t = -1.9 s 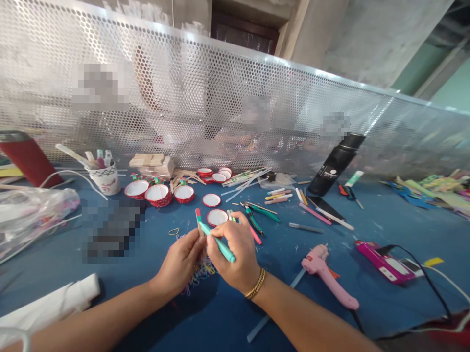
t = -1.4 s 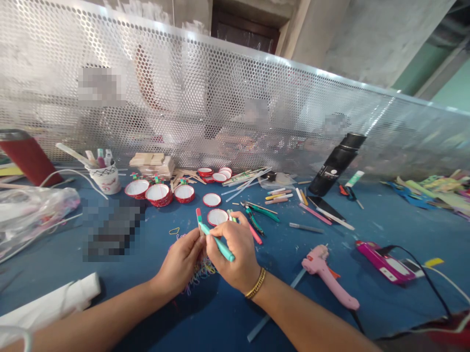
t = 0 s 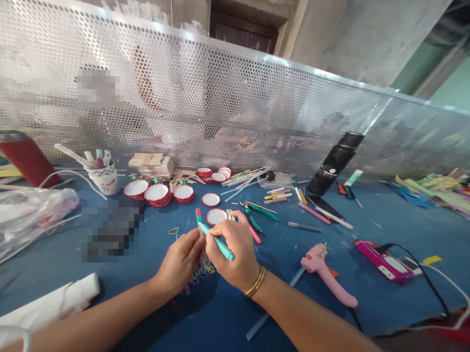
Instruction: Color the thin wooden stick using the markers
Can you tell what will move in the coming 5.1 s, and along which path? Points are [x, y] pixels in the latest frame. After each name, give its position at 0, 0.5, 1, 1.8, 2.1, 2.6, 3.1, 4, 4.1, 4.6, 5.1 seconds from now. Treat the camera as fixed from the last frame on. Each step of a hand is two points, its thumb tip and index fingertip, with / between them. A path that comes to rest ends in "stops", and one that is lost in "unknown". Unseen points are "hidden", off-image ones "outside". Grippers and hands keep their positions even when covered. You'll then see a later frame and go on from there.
teal green marker: [217, 241] [217, 241] [222, 240] [217, 241] [220, 239] [219, 241] [219, 241] [222, 238] [222, 238] [223, 239] [226, 235]
right hand: [212, 235]/[212, 240] [212, 235]/[212, 240] [217, 232]/[216, 236] [212, 235]/[212, 240] [215, 232]/[215, 236] [213, 234]/[214, 239] [213, 234]/[213, 239] [217, 230]/[215, 234] [217, 230]/[215, 234] [218, 232]/[217, 238] [219, 230]/[214, 224]

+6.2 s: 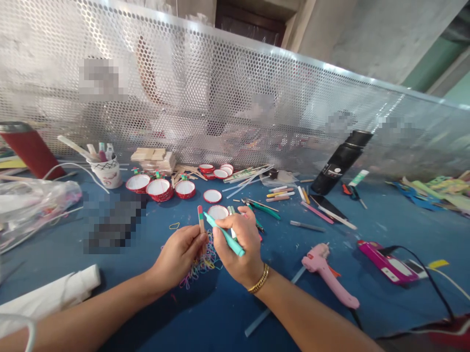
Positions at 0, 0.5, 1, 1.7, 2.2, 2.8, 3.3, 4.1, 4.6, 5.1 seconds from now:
right hand: [218, 228]/[217, 227] [216, 230]/[216, 235] [216, 227]/[217, 233] [217, 227]/[218, 231] [216, 228]/[217, 233] [219, 229]/[221, 237] [213, 231]/[214, 236] stops

